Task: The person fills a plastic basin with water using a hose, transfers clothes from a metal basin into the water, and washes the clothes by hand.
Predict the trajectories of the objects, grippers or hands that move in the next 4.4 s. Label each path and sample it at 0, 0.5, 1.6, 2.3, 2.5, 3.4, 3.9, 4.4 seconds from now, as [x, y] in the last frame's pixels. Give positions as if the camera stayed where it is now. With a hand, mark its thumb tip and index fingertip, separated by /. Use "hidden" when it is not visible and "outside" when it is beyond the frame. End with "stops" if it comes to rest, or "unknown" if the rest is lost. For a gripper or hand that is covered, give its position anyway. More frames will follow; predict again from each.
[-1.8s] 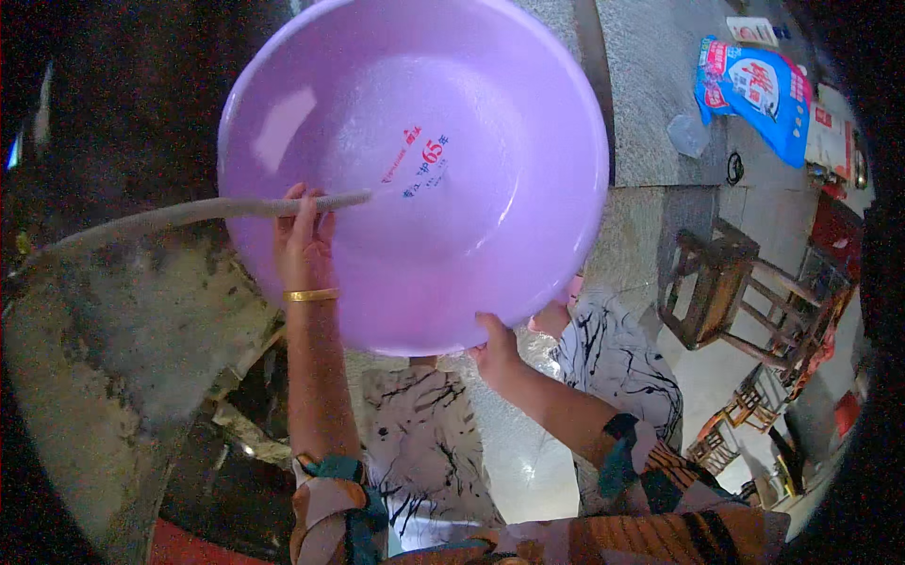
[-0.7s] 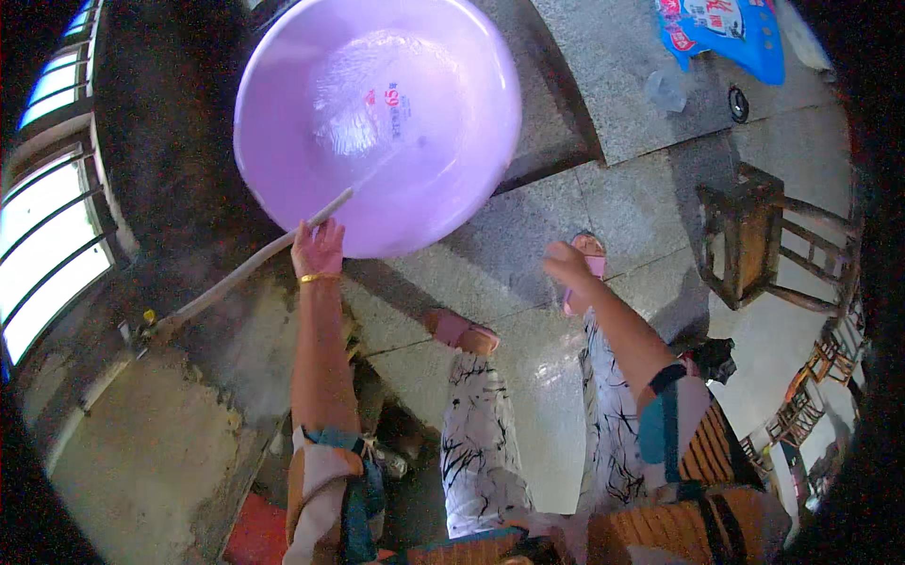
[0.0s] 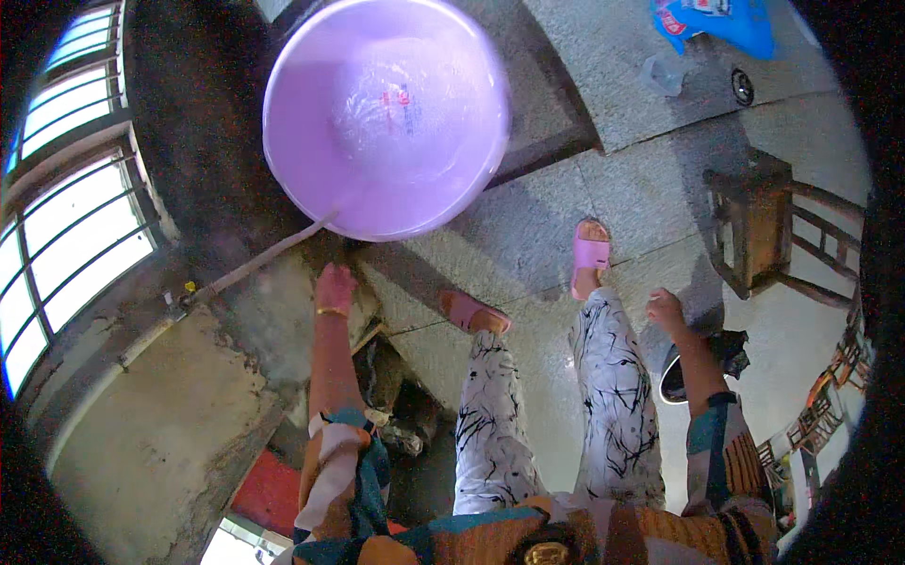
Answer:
metal basin: [693, 370] [693, 370] [693, 370] [686, 339] [681, 334] [554, 290] stops
black garment: [727, 352] [727, 352] [727, 352] [715, 317] [702, 305] [547, 257] stops
red garment: hidden hidden [699, 353] [670, 316] [649, 313] [491, 283] stops
left hand: [330, 268]/[334, 267] [412, 335]/[413, 317] [685, 363]/[680, 341] [664, 307]/[657, 301] [647, 298]/[633, 296] [494, 326]/[477, 313] [449, 463]/[446, 448] [564, 474]/[542, 466]
right hand: [649, 305]/[649, 295] [683, 397]/[679, 394] [703, 395]/[706, 397] [708, 377]/[706, 373] [702, 357]/[702, 355] [656, 342]/[658, 334] [721, 352]/[718, 347] [800, 401]/[796, 403]

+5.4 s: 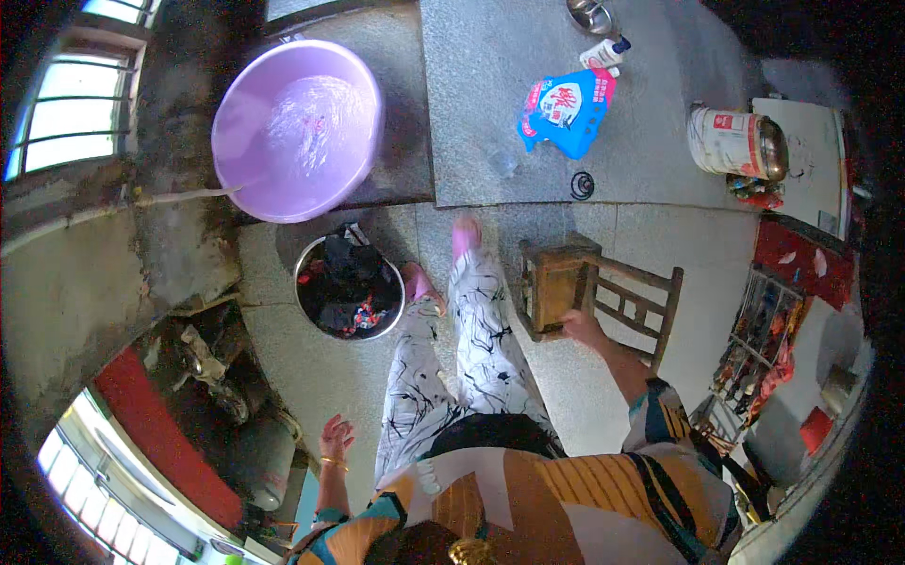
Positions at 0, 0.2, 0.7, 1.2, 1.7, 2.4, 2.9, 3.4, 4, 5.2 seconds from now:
small wooden chair: [594, 294] [594, 294] [592, 284] [592, 263] [589, 255] [553, 266] [553, 266] [553, 266] [553, 266] hidden
left hand: [346, 424]/[340, 414] [338, 406]/[334, 398] [383, 307]/[378, 293] [393, 343]/[378, 323] [405, 340]/[385, 317] [411, 337]/[392, 317] [417, 332]/[397, 312] [412, 359]/[411, 362] [418, 372]/[423, 375] [362, 233]/[356, 229]
right hand: [568, 322]/[565, 321] [556, 291]/[556, 294] [545, 278]/[545, 268] [544, 263]/[546, 254] [529, 251]/[532, 242] [494, 197]/[501, 178] [507, 172]/[507, 167] [530, 249]/[525, 238] [616, 145]/[617, 148] [452, 99]/[446, 96]

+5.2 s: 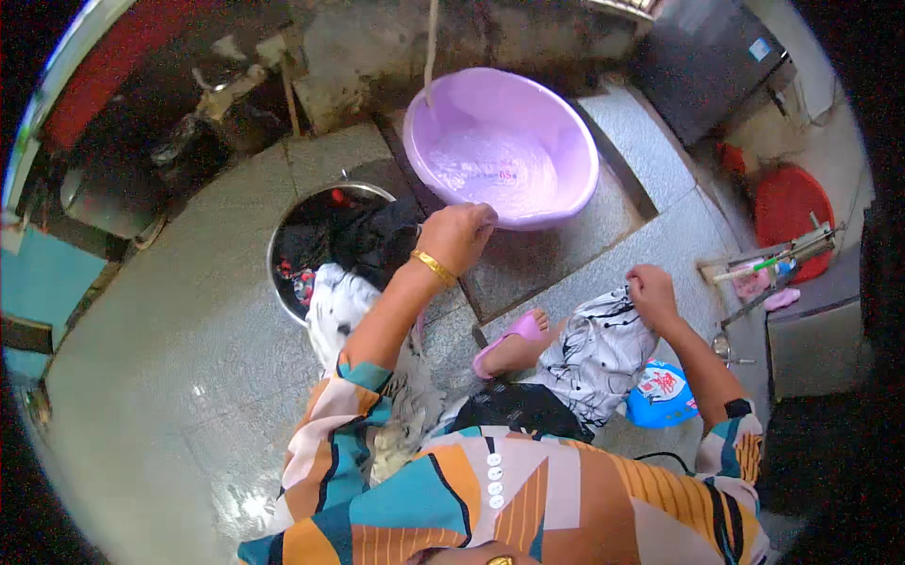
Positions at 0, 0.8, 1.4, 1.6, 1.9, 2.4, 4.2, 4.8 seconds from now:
purple plastic basin: [501, 148] [500, 145] [479, 165] stops
black garment: [379, 236] [379, 236] [379, 236] [379, 236] [379, 236] [375, 218] [516, 129] [504, 149]
left hand: [489, 230]/[491, 222] [516, 212]/[517, 211] [526, 221]/[524, 227] [536, 223]/[535, 226] [516, 156]/[516, 160] [500, 124]/[498, 127] [545, 189]/[542, 160] [505, 157]/[500, 127]
right hand: [636, 281]/[634, 275] [518, 242]/[517, 221] [468, 256]/[468, 241] [472, 247]/[474, 236] [369, 234]/[351, 202] [372, 211]/[367, 195] [590, 45]/[593, 32] [553, 145]/[550, 139]

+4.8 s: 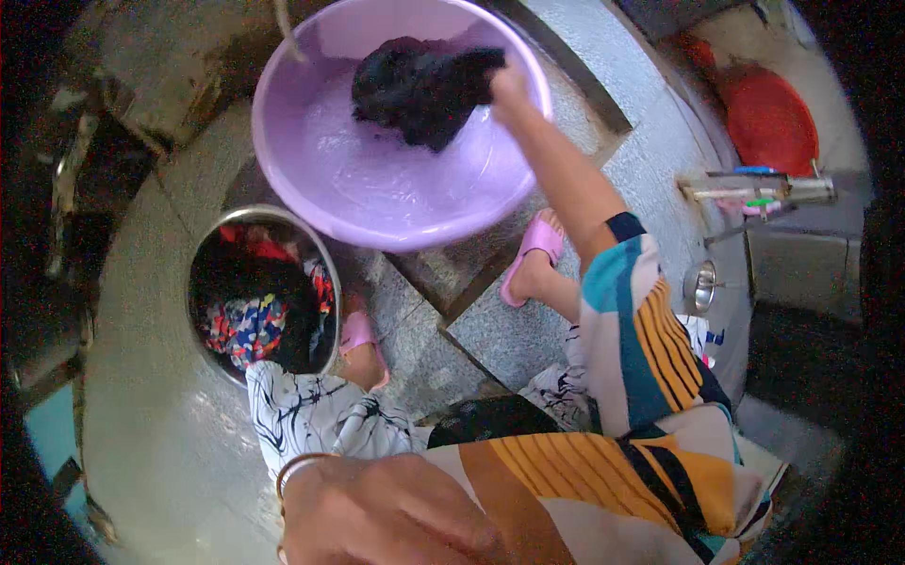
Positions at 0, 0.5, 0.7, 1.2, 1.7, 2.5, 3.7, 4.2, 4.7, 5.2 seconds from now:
black garment: [421, 90] [413, 81] [388, 67] stops
black trousers: [254, 277] [254, 277] [254, 277] [260, 267] [316, 93] [450, 9] [403, 47] [368, 105] [507, 87] [467, 144]
left hand: outside [515, 274]/[505, 264] [477, 230]/[470, 222] [472, 220]/[463, 208] [146, 298]/[115, 271] unknown
right hand: [495, 67]/[489, 58] [420, 161]/[399, 146] [320, 296]/[302, 292] [312, 309]/[280, 302] [300, 103]/[271, 108] [583, 115]/[565, 52] [652, 72]/[619, 64] [547, 128]/[494, 82] [696, 64]/[642, 43] [691, 26]/outside

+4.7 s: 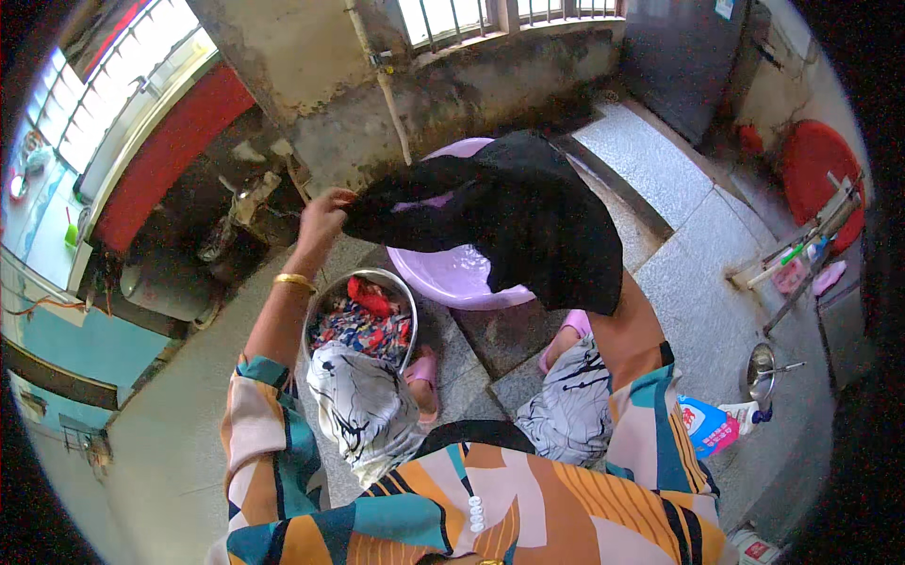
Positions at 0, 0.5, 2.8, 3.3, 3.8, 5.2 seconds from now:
black trousers: [509, 215] [479, 249] [472, 106] [480, 148] [484, 172] [474, 209]
left hand: [347, 215]/[355, 195] [455, 199]/[461, 182] [390, 236]/[407, 248] [424, 249]/[435, 248] [476, 286]/[478, 275] [440, 279]/[443, 263]
right hand: [486, 167]/[466, 171] [518, 144]/[492, 146] outside unknown

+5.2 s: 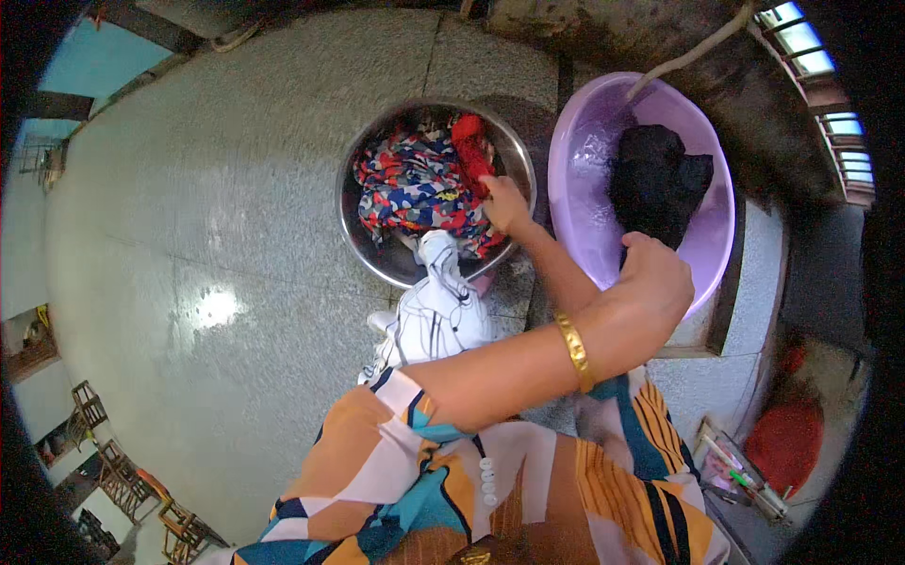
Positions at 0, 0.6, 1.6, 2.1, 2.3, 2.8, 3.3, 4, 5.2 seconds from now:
red garment: [472, 153] [474, 168] [771, 359] [758, 297] [767, 293] [761, 359] [794, 413] [773, 390] [655, 175]
left hand: [629, 312]/[640, 288] [644, 277]/[649, 265] [690, 199]/[681, 209] [685, 187]/[674, 202] [682, 191]/[668, 210] [677, 253]/[680, 265] [662, 225]/[704, 247] [677, 253]/[684, 260] [708, 335]/[715, 327]
right hand: [474, 201]/[473, 182] [507, 157]/[492, 146] [809, 295]/[791, 264] [751, 251]/[737, 249] [761, 241]/[741, 235] [740, 246]/[725, 253] [680, 335]/[674, 333] [811, 363]/[810, 349] [670, 212]/[675, 209]

